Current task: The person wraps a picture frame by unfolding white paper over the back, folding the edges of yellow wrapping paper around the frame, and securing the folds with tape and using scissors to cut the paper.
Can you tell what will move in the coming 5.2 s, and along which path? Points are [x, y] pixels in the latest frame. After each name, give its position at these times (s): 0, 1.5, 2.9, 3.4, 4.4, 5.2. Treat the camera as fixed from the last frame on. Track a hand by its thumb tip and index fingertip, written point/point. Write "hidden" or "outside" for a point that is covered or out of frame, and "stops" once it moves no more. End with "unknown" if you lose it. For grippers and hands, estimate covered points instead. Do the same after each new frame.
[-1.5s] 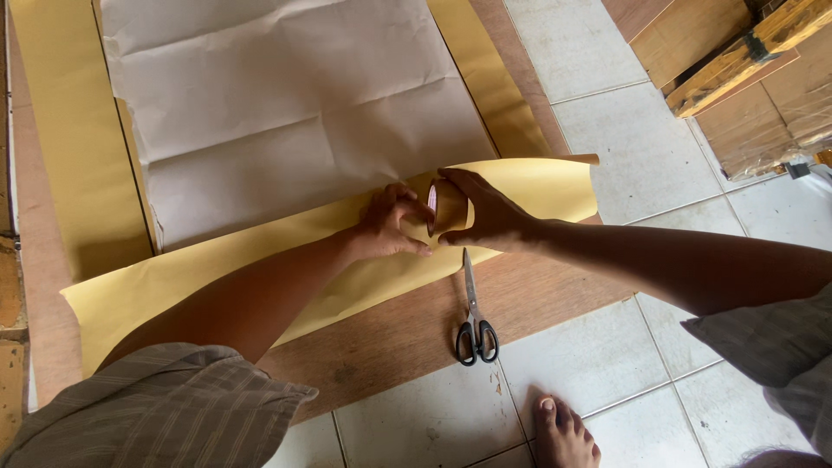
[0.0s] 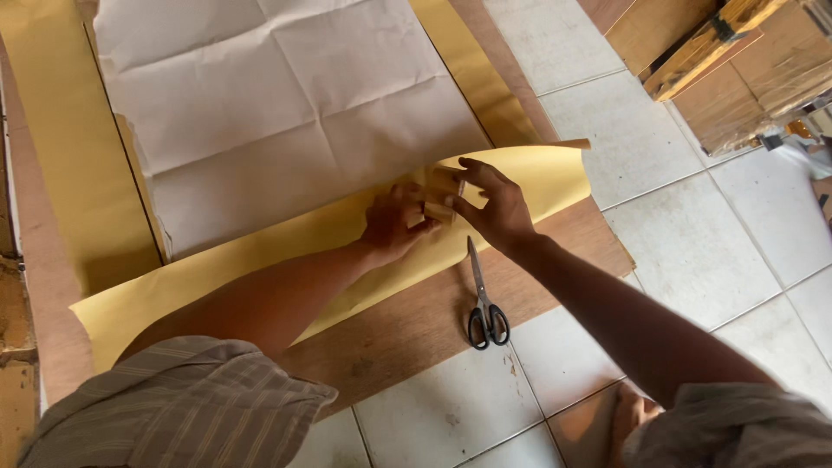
brown packing tape roll: [443, 196] [453, 192] [454, 191] [462, 173] [373, 196] [370, 190]
yellow wrapping paper: [306, 247] [303, 229] [300, 231] [316, 222] [357, 267] [362, 258]
left hand: [437, 223]/[424, 218] [443, 221]/[436, 208] [445, 219]/[440, 208] [460, 195]/[438, 184] [369, 219]/[383, 186] [382, 201]/[370, 187]
right hand: [450, 200]/[454, 179] [478, 179]/[467, 158] [476, 174]/[469, 169] [473, 155]/[475, 153] [491, 142]/[497, 141] [486, 140]/[495, 140]

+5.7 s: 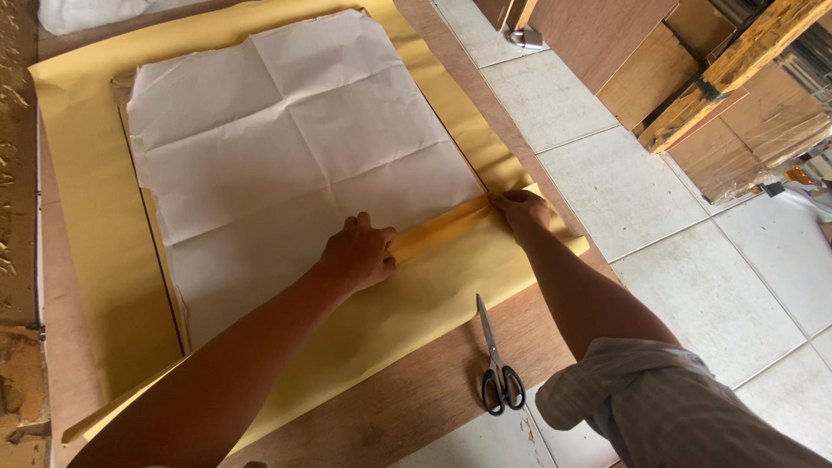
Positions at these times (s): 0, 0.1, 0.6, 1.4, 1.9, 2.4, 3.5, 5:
brown packing tape roll: [383, 252] [384, 253] [385, 252] [380, 257] [115, 391] [75, 402] [75, 381] [73, 387]
left hand: [391, 262]/[382, 250] [391, 261]/[382, 251] [390, 260]/[382, 253] [388, 265]/[384, 247] [152, 388]/[137, 344] [135, 348]/[140, 344] [198, 321]/[165, 335] [112, 336]/[110, 351]
right hand: [492, 199]/[502, 194] [498, 197]/[504, 194] [493, 214]/[493, 197] [453, 241]/[456, 205] [456, 238]/[454, 205] [454, 230]/[459, 201] [232, 391]/[233, 321] [166, 396]/[173, 337]

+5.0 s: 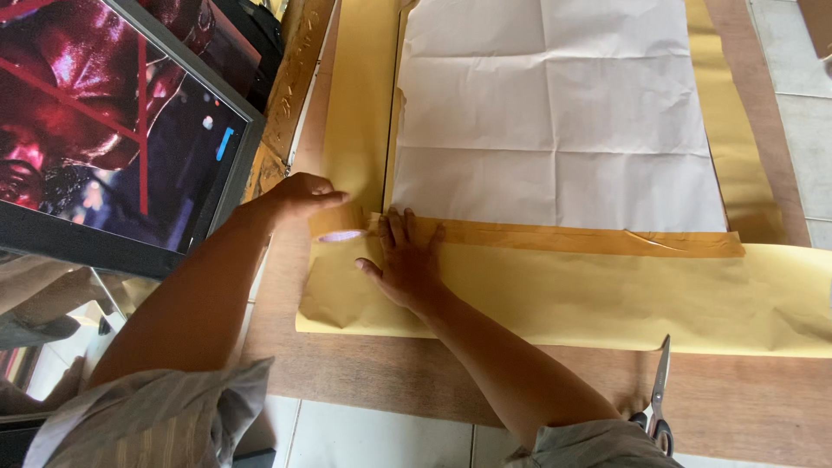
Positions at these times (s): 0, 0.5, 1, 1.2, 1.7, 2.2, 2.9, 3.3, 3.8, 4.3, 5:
brown packing tape roll: [337, 221] [349, 222] [351, 217] [351, 217] [346, 222] [339, 219] [340, 215] [341, 218] [303, 186] [497, 218] [522, 229]
black-handled scissors: [657, 402] [657, 402] [628, 323] [579, 268] [412, 255] [364, 290] [366, 273] [366, 265] [374, 245] [530, 211] [557, 221]
left hand: [345, 197]/[333, 207] [375, 213]/[347, 219] [507, 207]/[499, 181] [536, 246]/[533, 217] [322, 217]/[338, 192] [313, 216]/[328, 191] [315, 213]/[327, 188] [319, 216]/[331, 190] [302, 202]/[285, 175] [443, 262]/[426, 209] [431, 275]/[396, 227]
right hand: [360, 263]/[380, 220] [517, 279]/[537, 285] [606, 292]/[599, 323] [555, 247]/[561, 263] [393, 268]/[399, 251] [366, 316]/[356, 286] [358, 268]/[351, 275] [358, 256]/[354, 266] [358, 253]/[361, 244] [496, 215]/[513, 203] [508, 234]/[534, 220]

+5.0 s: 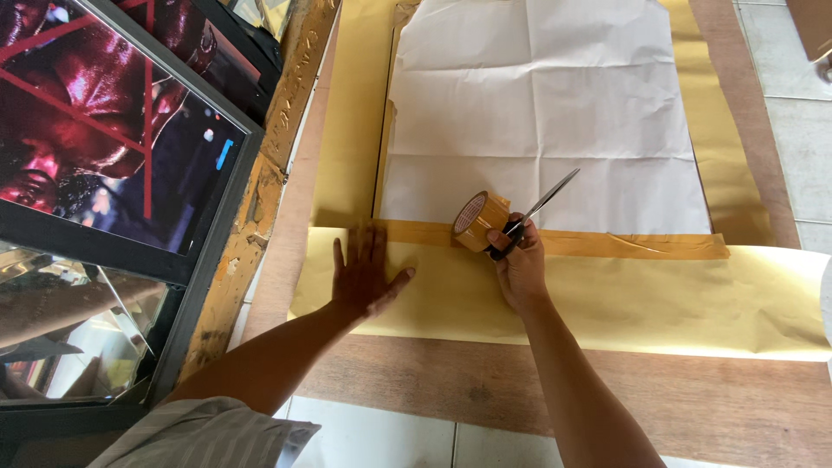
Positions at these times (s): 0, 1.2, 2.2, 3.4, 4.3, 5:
brown packing tape roll: [481, 221] [538, 231] [736, 224] hidden hidden hidden
black-handled scissors: [528, 217] [571, 220] [742, 258] hidden hidden hidden
left hand: [414, 271]/[382, 227] [474, 299]/[470, 252] [629, 270]/[641, 229] unknown
right hand: [485, 231]/[510, 218] [552, 211]/[553, 219] [735, 236]/[738, 237] unknown

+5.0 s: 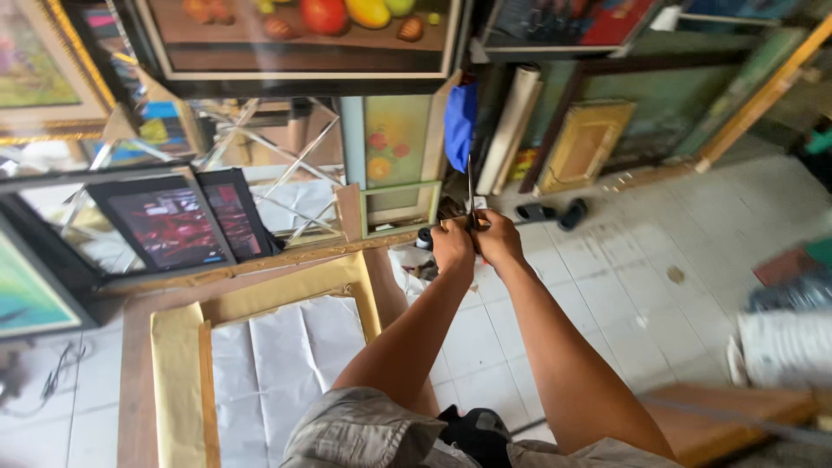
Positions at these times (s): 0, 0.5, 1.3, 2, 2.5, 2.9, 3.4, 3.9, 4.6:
brown packing tape roll: [462, 226] [416, 241] [361, 308] [335, 341] stops
black-handled scissors: [471, 205] [412, 221] [356, 311] [359, 347] [367, 349] [396, 363] [386, 368] [340, 303] [343, 284]
yellow wrapping paper: [179, 383] [179, 383] [381, 362] [366, 358] [381, 365] [388, 358] [376, 369] stops
creased white paper sheet: [283, 374] [283, 374] [283, 374] [283, 374] [283, 374] [283, 374] [283, 374] [283, 374] [275, 394]
left hand: [446, 220]/[446, 229] [408, 251]/[412, 257] [396, 347]/[389, 356] [386, 357]/[390, 359] [398, 366]/[399, 370] [403, 369]/[404, 371] [397, 371]/[400, 371] [363, 423]/[351, 429] [342, 467]/outside
right hand: [467, 226]/[471, 214] [415, 246]/[402, 237] [359, 321]/[350, 318] [333, 343]/[329, 352] [340, 340]/[337, 351] [386, 362]/[374, 375] [368, 368]/[361, 377] [325, 306]/[323, 290] [339, 282]/[334, 283]

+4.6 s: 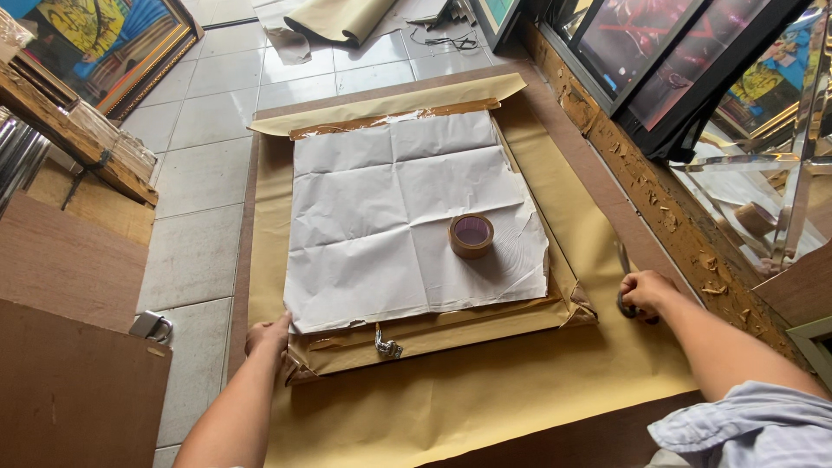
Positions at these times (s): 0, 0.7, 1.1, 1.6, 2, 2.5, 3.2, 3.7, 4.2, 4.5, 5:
black-handled scissors: [628, 282] [622, 292] [622, 292] [622, 292] [622, 292] [622, 292] [622, 292] [622, 292] [622, 292] [611, 246] [635, 167]
yellow wrapping paper: [455, 393] [455, 393] [455, 393] [455, 393] [455, 393] [450, 397] [434, 332] [458, 321] [458, 318] [456, 321] [450, 325]
creased white paper sheet: [410, 214] [413, 222] [412, 222] [416, 234] [410, 217] stops
left hand: [291, 316]/[280, 325] [301, 325]/[288, 321] [304, 331]/[291, 339] [311, 358]/[298, 360] [315, 364]/[344, 334] [378, 444]/[375, 445] [365, 305]/[364, 304] [441, 373]/[437, 321] [455, 363]/[444, 319] [455, 373]/[444, 319] [454, 380]/[444, 321]
right hand: [623, 302]/[617, 292] [548, 273]/[561, 280] [545, 283]/[557, 283] [564, 293]/[579, 285] [464, 358]/[444, 314] [464, 365]/[451, 338] [458, 296]/[460, 292] [495, 278]/[494, 269] [601, 267]/[638, 261] [604, 262]/[648, 246] [623, 162]/[625, 161]

